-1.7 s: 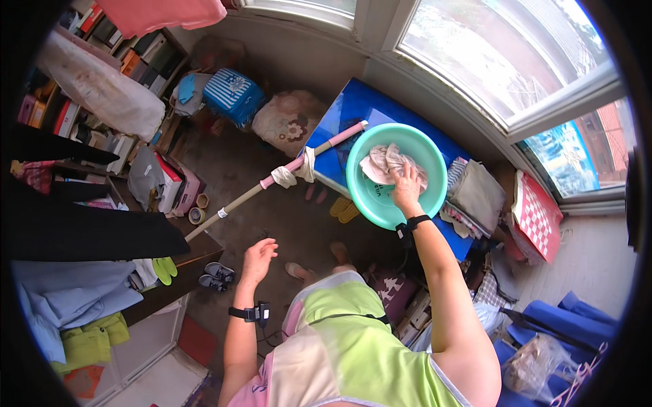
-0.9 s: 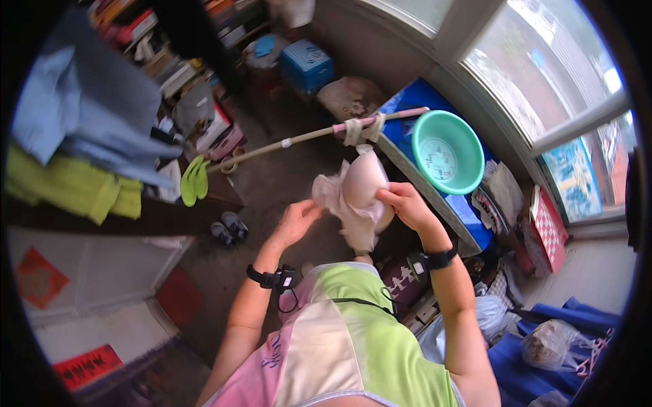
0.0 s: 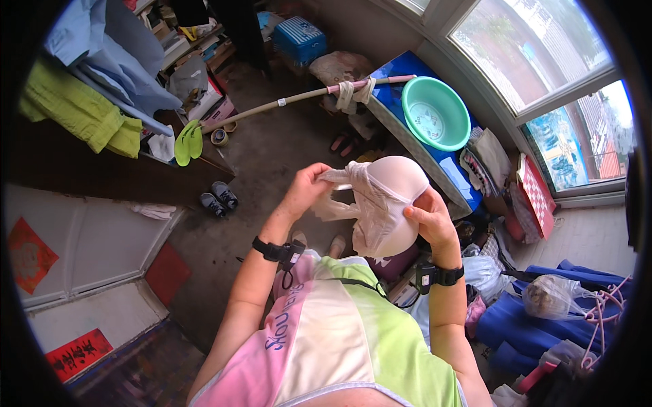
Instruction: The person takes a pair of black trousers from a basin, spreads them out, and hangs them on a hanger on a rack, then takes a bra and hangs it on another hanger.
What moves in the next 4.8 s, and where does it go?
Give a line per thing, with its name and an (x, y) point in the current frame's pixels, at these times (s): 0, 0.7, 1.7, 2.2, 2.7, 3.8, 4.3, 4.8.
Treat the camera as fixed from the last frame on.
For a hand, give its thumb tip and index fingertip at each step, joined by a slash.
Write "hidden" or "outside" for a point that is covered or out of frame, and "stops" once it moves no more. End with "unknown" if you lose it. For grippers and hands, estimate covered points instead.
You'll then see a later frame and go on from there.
pale pink lace bra: (382, 203) (390, 212) (436, 150) (441, 152) (392, 152) (388, 57) (372, 63) (373, 59)
left hand: (334, 180)/(336, 176) (364, 184)/(372, 194) (385, 212)/(385, 194) (382, 218)/(385, 208) (388, 172)/(383, 149) (384, 37)/(382, 38) (351, 38)/(353, 45) (335, 57)/(339, 60)
right hand: (408, 210)/(400, 175) (420, 208)/(416, 189) (458, 143)/(451, 126) (476, 155)/(469, 136) (419, 145)/(400, 131) (421, 51)/(383, 47) (416, 59)/(407, 66) (433, 27)/(419, 20)

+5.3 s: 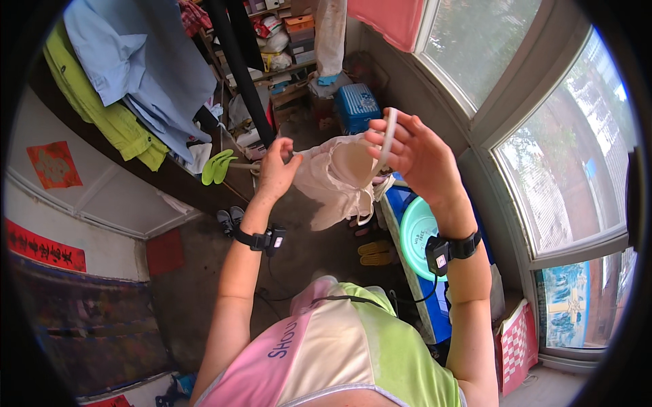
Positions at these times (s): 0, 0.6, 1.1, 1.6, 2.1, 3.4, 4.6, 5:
pale pink lace bra: (336, 178) (352, 207) (356, 191) (326, 195) (353, 191) (413, 94) (436, 76) (437, 96)
left hand: (295, 150)/(291, 146) (366, 149)/(368, 165) (337, 111)/(357, 122) (264, 117)/(285, 120) (272, 128)/(290, 131) (366, 26)/(378, 34) (448, 39)/(452, 54) (451, 32)/(452, 41)
right hand: (415, 116)/(390, 114) (383, 159)/(372, 150) (359, 219)/(343, 231) (383, 190)/(381, 190) (411, 171)/(412, 174) (488, 82)/(486, 85) (477, 34)/(479, 50) (463, 21)/(458, 26)

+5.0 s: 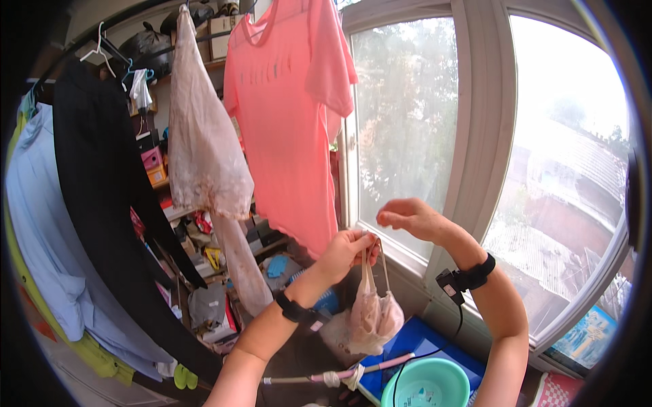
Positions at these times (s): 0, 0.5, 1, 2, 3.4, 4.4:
pale pink lace bra: (373, 318) (365, 256) (319, 269) (304, 262) outside outside
blue wire hanger: hidden hidden (321, 18) (338, 8) (431, 397) outside
cream pullover bra top: (333, 127) (333, 127) (333, 127) (328, 54) outside outside
coral pink T-shirt: (287, 122) (292, 102) (298, 226) stops
left hand: (372, 233)/(377, 243) (365, 217)/(370, 215) (334, 204)/(338, 198) (308, 204)/(313, 200) (412, 383)/(428, 388) outside
right hand: (382, 215)/(379, 218) (314, 37)/(345, 21) (368, 4)/(375, 0) outside (523, 405)/(522, 396) outside

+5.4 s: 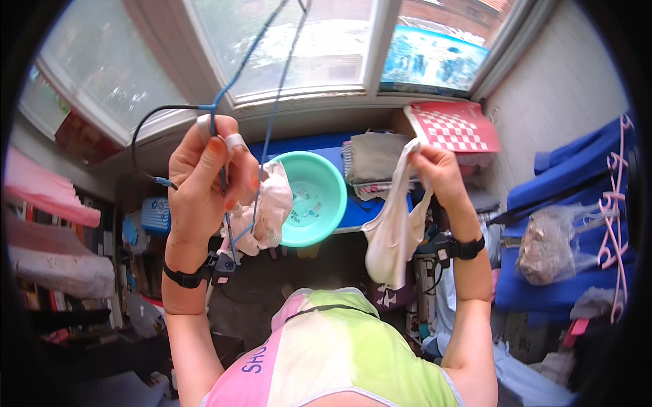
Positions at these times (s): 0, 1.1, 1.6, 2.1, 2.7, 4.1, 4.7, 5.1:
pale pink lace bra: (265, 212) (220, 268) (201, 244) (214, 281) (201, 258) (197, 277) (183, 274) (184, 287)
blue wire hanger: (242, 117) (248, 216) (244, 155) (165, 197) (207, 214) (156, 214) (151, 203) (156, 214)
cream pullover bra top: (394, 232) (365, 191) stops
left hand: (210, 133)/(237, 123) (182, 192)/(223, 186) (186, 203)/(200, 189) (165, 233)/(180, 221) (163, 248)/(168, 230) (110, 259)/(126, 269) (102, 275)/(115, 284) (108, 275)/(121, 285)
right hand: (413, 155)/(406, 156) (281, 153)/(299, 157) (314, 127)/(311, 152) (212, 152)/(221, 175) (252, 167)/(266, 185) (269, 107)/(245, 136) (275, 160)/(257, 180) (239, 203)/(245, 223)

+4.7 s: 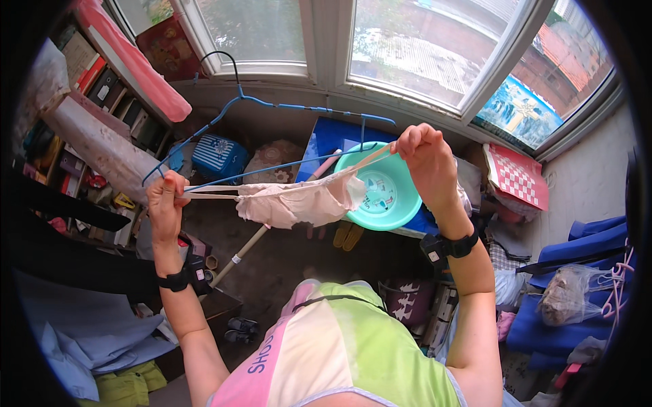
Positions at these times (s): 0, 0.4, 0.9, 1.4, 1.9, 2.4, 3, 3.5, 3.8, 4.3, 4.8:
pale pink lace bra: (301, 201) (298, 216) (284, 202) (295, 196) (324, 143) (341, 92) (232, 4) outside outside outside outside
blue wire hanger: (260, 127) (263, 139) (257, 104) (251, 38) outside outside hidden hidden hidden hidden hidden
left hand: (166, 175)/(175, 193) (176, 178)/(182, 197) (154, 160)/(167, 177) (138, 100)/(155, 117) (182, 95)/(205, 75) (304, 118)/(296, 86) (226, 50)/(224, 45) (147, 11)/(148, 5) (151, 13)/(153, 7) (160, 17)/(163, 15) outside
right hand: (443, 133)/(414, 143) (421, 150)/(398, 173) (432, 121)/(421, 114) (456, 39)/(425, 42) outside outside unknown

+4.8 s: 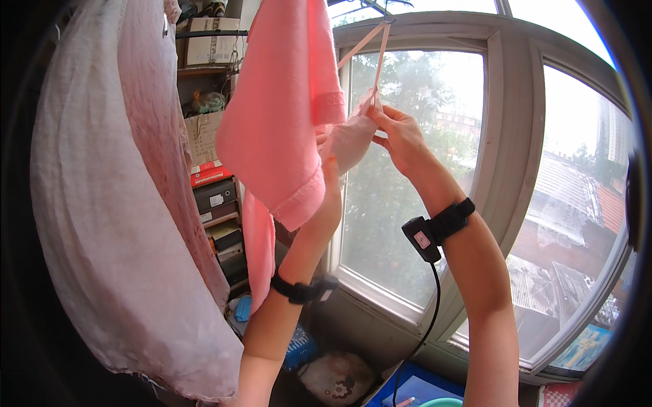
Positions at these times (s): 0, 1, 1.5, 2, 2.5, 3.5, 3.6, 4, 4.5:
pale pink lace bra: (346, 140) (356, 146) (360, 148) (350, 145) (348, 141) (344, 139) (343, 140) (346, 136) (331, 139)
left hand: (336, 157)/(319, 134) (362, 114)/(360, 110) (344, 104)/(344, 110) (337, 115)/(338, 117) (338, 119)/(337, 117) (319, 105)/(324, 109) (310, 105)/(316, 109) (302, 108)/(305, 109) (320, 109)/(319, 107)
right hand: (372, 106)/(363, 110) (368, 111)/(370, 114) (377, 109)/(376, 107) (381, 111)/(376, 106) (366, 123)/(361, 106) (364, 121)/(362, 115) (367, 122)/(365, 118) (378, 120)/(383, 113) (340, 106)/(342, 98)

